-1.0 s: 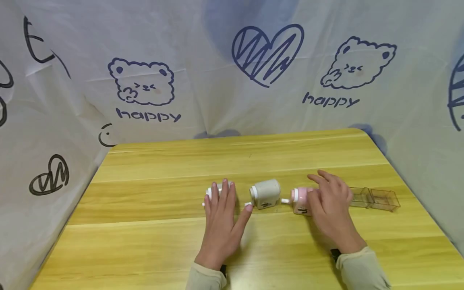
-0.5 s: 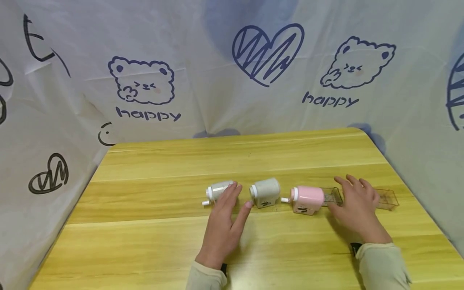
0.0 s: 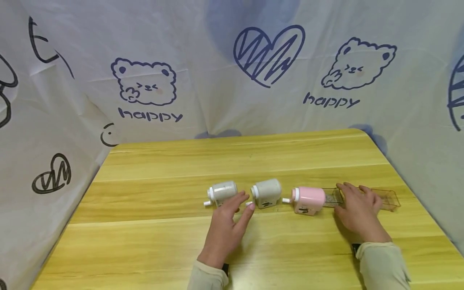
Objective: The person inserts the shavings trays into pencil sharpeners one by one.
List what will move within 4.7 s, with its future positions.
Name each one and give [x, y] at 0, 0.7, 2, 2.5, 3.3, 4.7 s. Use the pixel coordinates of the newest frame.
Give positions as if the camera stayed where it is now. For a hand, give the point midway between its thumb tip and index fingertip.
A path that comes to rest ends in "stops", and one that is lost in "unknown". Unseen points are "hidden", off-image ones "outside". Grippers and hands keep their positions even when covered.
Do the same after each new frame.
clear gray shavings tray: [334, 197] [334, 197] [331, 177] [321, 175] [292, 194] [272, 222]
left hand: [249, 197] [250, 200] [248, 200] [244, 200] [228, 191] [220, 189]
right hand: [329, 193] [326, 193] [330, 176] [321, 177] [291, 193] [273, 215]

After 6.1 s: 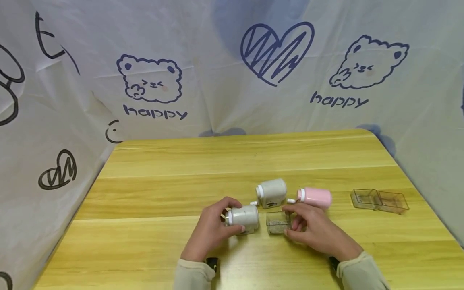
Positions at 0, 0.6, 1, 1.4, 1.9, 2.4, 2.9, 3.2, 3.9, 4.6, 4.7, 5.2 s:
clear gray shavings tray: [278, 223] [278, 222] [276, 220] [273, 220] [274, 220] [270, 218] [269, 219] [269, 218] [265, 221] stops
right hand: [278, 216] [279, 216] [277, 215] [274, 216] [274, 215] [271, 212] [271, 213] [270, 212] [265, 213] stops

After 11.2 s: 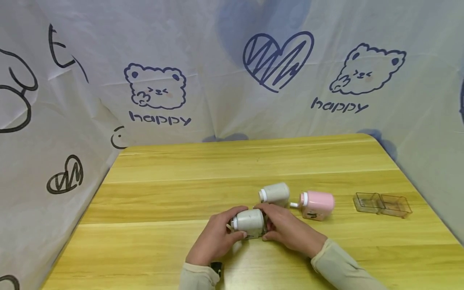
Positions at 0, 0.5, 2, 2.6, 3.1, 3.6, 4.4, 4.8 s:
light gray pencil sharpener: [249, 223] [248, 223] [248, 221] [231, 203] stops
left hand: [246, 216] [246, 217] [244, 214] [226, 198] [224, 195] [248, 192] [260, 197] [263, 195]
right hand: [256, 218] [254, 218] [255, 218] [302, 219] [332, 197] [355, 193] [358, 199] [350, 203]

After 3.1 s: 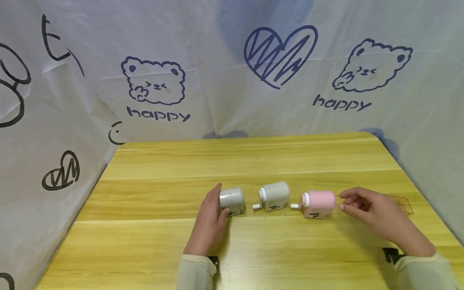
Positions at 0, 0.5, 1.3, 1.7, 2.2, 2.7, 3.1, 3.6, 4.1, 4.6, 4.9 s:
beige-gray pencil sharpener: [275, 196] [275, 196] [275, 196] [275, 196] [275, 196] [276, 196] [276, 196] [275, 198] [267, 212] [260, 221] [257, 224]
clear smoky shavings tray: [368, 203] [368, 203] [367, 203] [363, 207] [359, 220] [335, 241] [310, 245] [297, 240] [294, 238] stops
left hand: [223, 193] [248, 191] [260, 196] [262, 194] [265, 192] [266, 191] [267, 190] [265, 192] [257, 205] [251, 213] [249, 217]
right hand: [333, 197] [356, 193] [358, 199] [351, 203] [348, 217] [327, 236] [303, 241] [291, 236] [288, 235] [289, 233] [288, 232]

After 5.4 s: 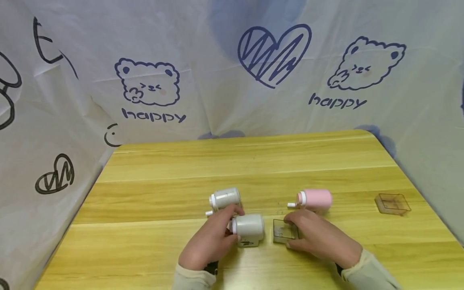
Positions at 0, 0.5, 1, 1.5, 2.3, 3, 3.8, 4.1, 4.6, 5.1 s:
clear smoky shavings tray: [285, 231] [283, 228] [281, 225] [279, 223] [277, 225] [277, 226] [276, 227] [274, 227] stops
right hand: [282, 228] [279, 225] [278, 220] [276, 219] [274, 219] [273, 220] [271, 221] [270, 221] stops

